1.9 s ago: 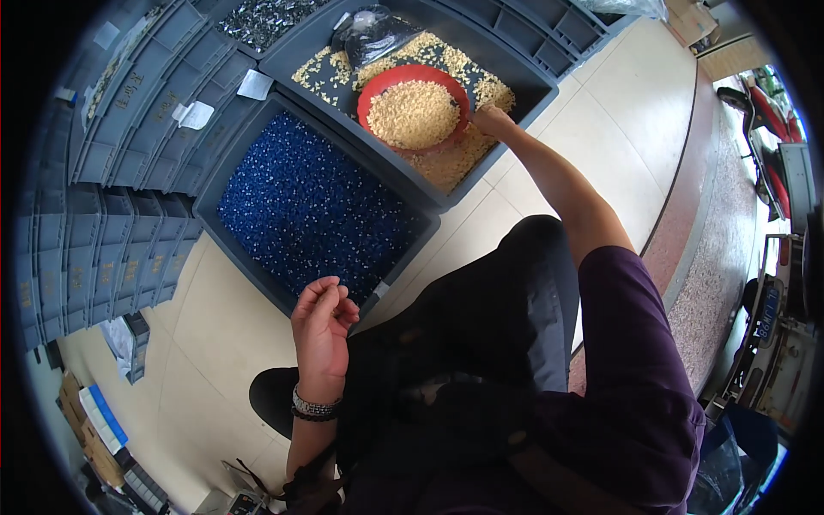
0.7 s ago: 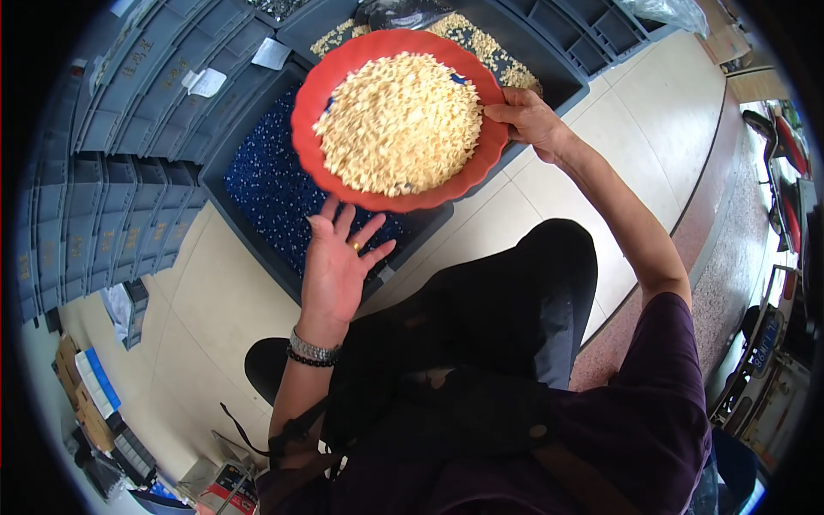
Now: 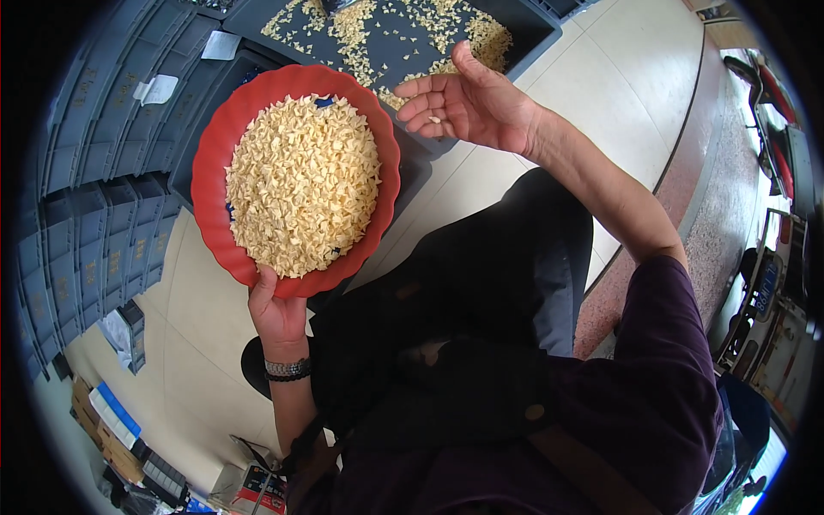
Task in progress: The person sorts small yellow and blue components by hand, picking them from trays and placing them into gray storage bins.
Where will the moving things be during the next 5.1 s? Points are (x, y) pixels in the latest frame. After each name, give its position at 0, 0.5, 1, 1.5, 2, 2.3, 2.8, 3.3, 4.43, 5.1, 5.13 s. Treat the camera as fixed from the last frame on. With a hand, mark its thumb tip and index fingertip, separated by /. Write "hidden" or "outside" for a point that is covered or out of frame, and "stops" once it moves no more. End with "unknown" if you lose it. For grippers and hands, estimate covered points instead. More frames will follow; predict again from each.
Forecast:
red scalloped bowl of yellow components: (324, 141) (302, 192) (304, 206) (311, 181) (311, 181) (312, 183) (332, 207) (316, 202) (312, 210) stops
small blue plastic component: (359, 80) (328, 117) (343, 131) (363, 100) (361, 104) (360, 106) (344, 140) (323, 151) hidden hidden hidden
small blue plastic component: (247, 163) (235, 222) (244, 230) (246, 193) (254, 188) (256, 189) (287, 203) (279, 217) hidden hidden hidden
right hand: (462, 41)/(398, 98) (442, 111)/(424, 101) outside (334, 72)/(330, 77) (377, 109)/(371, 102) (365, 108)/(357, 101) (346, 146)/(331, 140) (328, 153)/(315, 149) (316, 195)/(311, 194) (302, 200)/(299, 196) (301, 206)/(297, 203)

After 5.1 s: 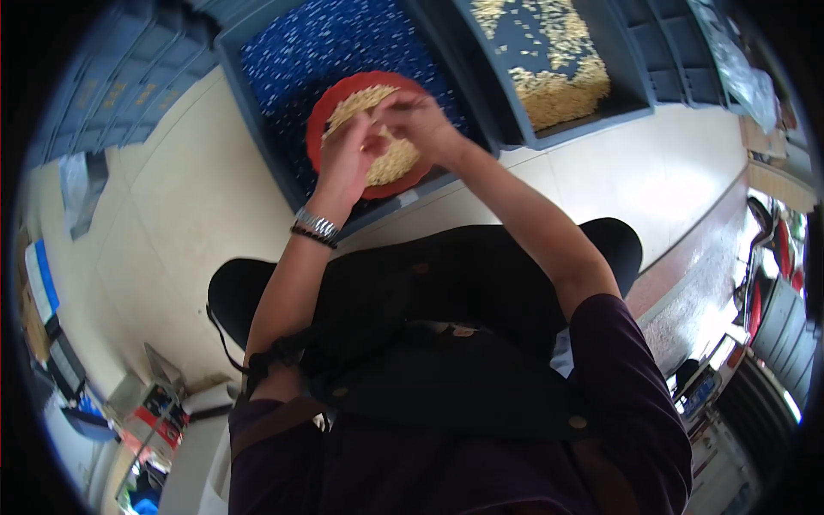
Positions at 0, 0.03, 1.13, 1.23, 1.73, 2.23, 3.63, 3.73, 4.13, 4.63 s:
small blue plastic component: hidden hidden (405, 85) (402, 87) (308, 87) (252, 90) (282, 85) (278, 90) (289, 91) (305, 93)
left hand: (364, 117)/(374, 113) (360, 117)/(373, 114) (335, 100)/(363, 93) (341, 102)/(373, 100) (299, 88)/(314, 92) (244, 93)/(262, 87) (273, 87)/(286, 83) (269, 91)/(282, 88) (283, 95)/(296, 90) (300, 86)/(312, 83)
right hand: (379, 118)/(378, 114) (375, 124)/(373, 118) (412, 80)/(397, 75) (409, 80)/(397, 78) (371, 76)/(355, 77) (350, 138)/(336, 134) (361, 128)/(357, 124) (374, 127)/(370, 123) (389, 128)/(385, 124) (380, 97)/(380, 97)

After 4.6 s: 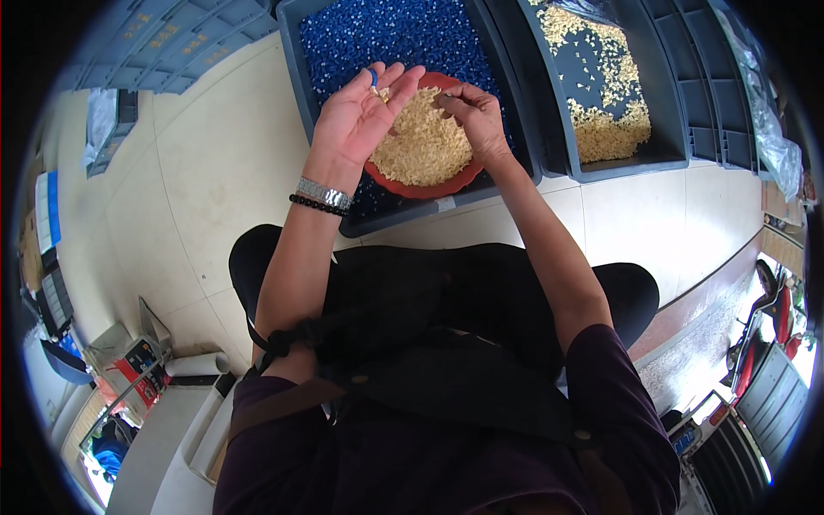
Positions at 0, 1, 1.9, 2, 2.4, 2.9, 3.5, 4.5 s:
small blue plastic component: (373, 77) (383, 90) (406, 75) (399, 72) (406, 73) (408, 80) (420, 92) (417, 94)
left hand: (369, 68)/(382, 69) (374, 75)/(385, 79) (405, 74)/(413, 74) (396, 72)/(407, 75) (393, 75)/(398, 77) (397, 79)/(397, 81) (415, 91)/(407, 98) (407, 90)/(402, 99)
right hand: (441, 100)/(440, 99) (426, 75)/(428, 77) (481, 43)/(469, 43) (475, 45)/(465, 42) (436, 71)/(434, 62) (428, 78)/(430, 71) (430, 89)/(451, 79) (440, 82)/(435, 74)

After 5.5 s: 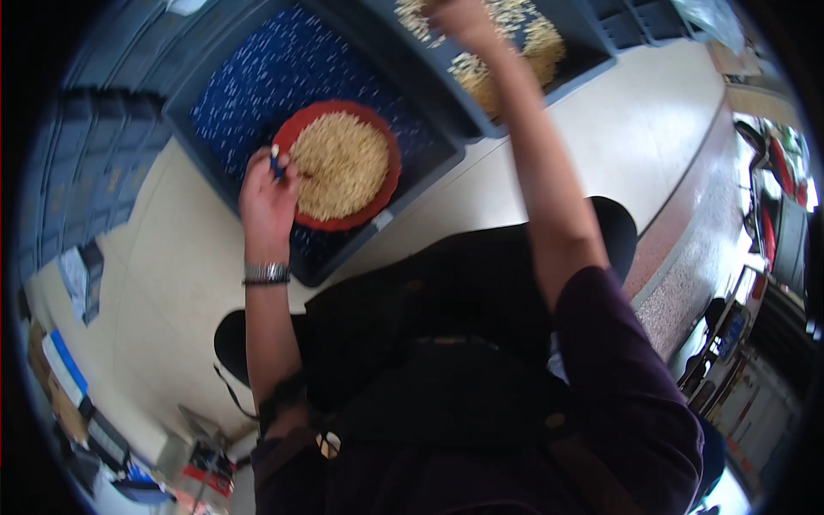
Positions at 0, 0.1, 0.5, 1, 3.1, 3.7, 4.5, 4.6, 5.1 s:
red scalloped bowl of yellow components: (336, 165) (336, 165) (336, 165) (357, 153) (519, 103) (450, 96) (390, 90) (390, 84) (396, 89)
small blue plastic component: (276, 164) (313, 131) (319, 147) (323, 159) hidden hidden hidden hidden hidden
small blue plastic component: (279, 174) (319, 142) (324, 157) (328, 168) hidden hidden hidden hidden hidden
small yellow plastic component: (274, 151) (321, 121) hidden hidden hidden hidden hidden hidden hidden
left hand: (266, 158)/(271, 151) (303, 126)/(309, 122) (326, 162)/(332, 152) (328, 199)/(320, 195) (349, 188)/(355, 150) (343, 184)/(348, 143) (353, 181)/(360, 148) (355, 182)/(361, 149) (363, 229)/(357, 192)
right hand: (419, 6)/(415, 9) (541, 23)/(548, 14) (523, 62)/(550, 50) (481, 82)/(496, 67) (490, 51)/(502, 48) (473, 79)/(466, 81) (425, 69)/(421, 54) (443, 56)/(431, 52) (449, 177)/(450, 132)

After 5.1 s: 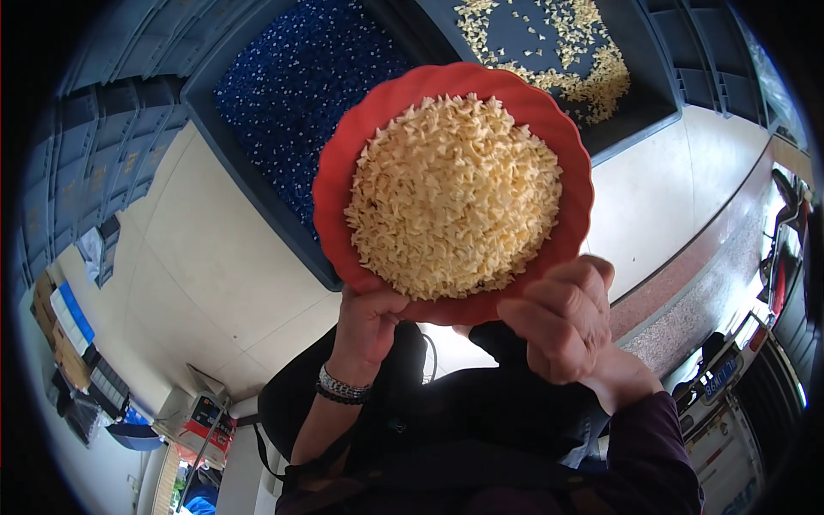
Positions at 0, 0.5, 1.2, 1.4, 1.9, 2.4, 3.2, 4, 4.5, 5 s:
red scalloped bowl of yellow components: (452, 193) (455, 256) hidden hidden hidden hidden hidden hidden hidden hidden
left hand: (400, 300)/(393, 257) (399, 388)/(388, 346) unknown
right hand: (499, 324)/(512, 302) (532, 449)/(539, 474) unknown

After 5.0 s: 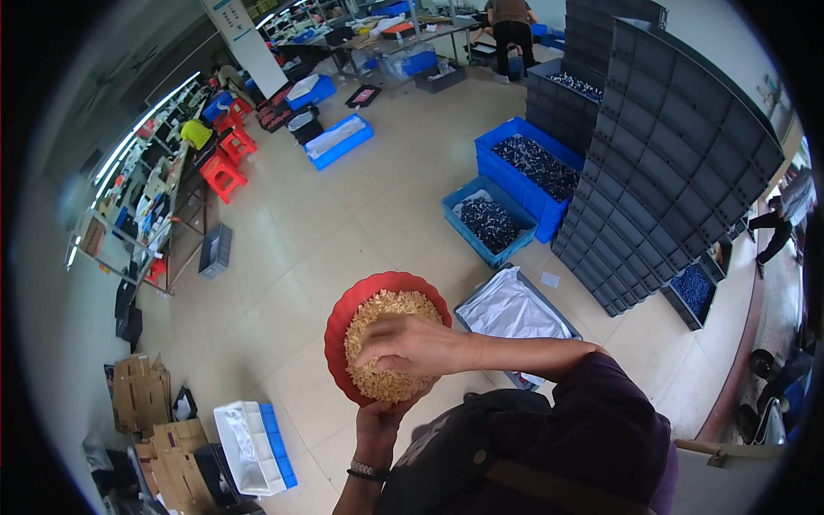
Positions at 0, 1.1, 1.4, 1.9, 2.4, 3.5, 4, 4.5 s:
red scalloped bowl of yellow components: (388, 341) (368, 142) (381, 107) (405, 69) (434, 51) (482, 25) (487, 24) (491, 20)
small blue plastic component: hidden (355, 148) (369, 111) (401, 70) (424, 44) (492, 5) (508, 13) (510, 14)
left hand: (391, 407)/(388, 380) (336, 164)/(349, 163) (354, 123)/(363, 122) (380, 78)/(390, 78) (413, 56)/(422, 57) (465, 27)/(473, 30) (474, 24)/(478, 27) (481, 17)/(483, 22)
right hand: (383, 376)/(361, 367) (370, 126)/(366, 123) (379, 94)/(377, 92) (393, 68)/(394, 67) (427, 44)/(427, 41) (492, 5)/(492, 5) (508, 13)/(508, 14) (511, 14)/(510, 14)

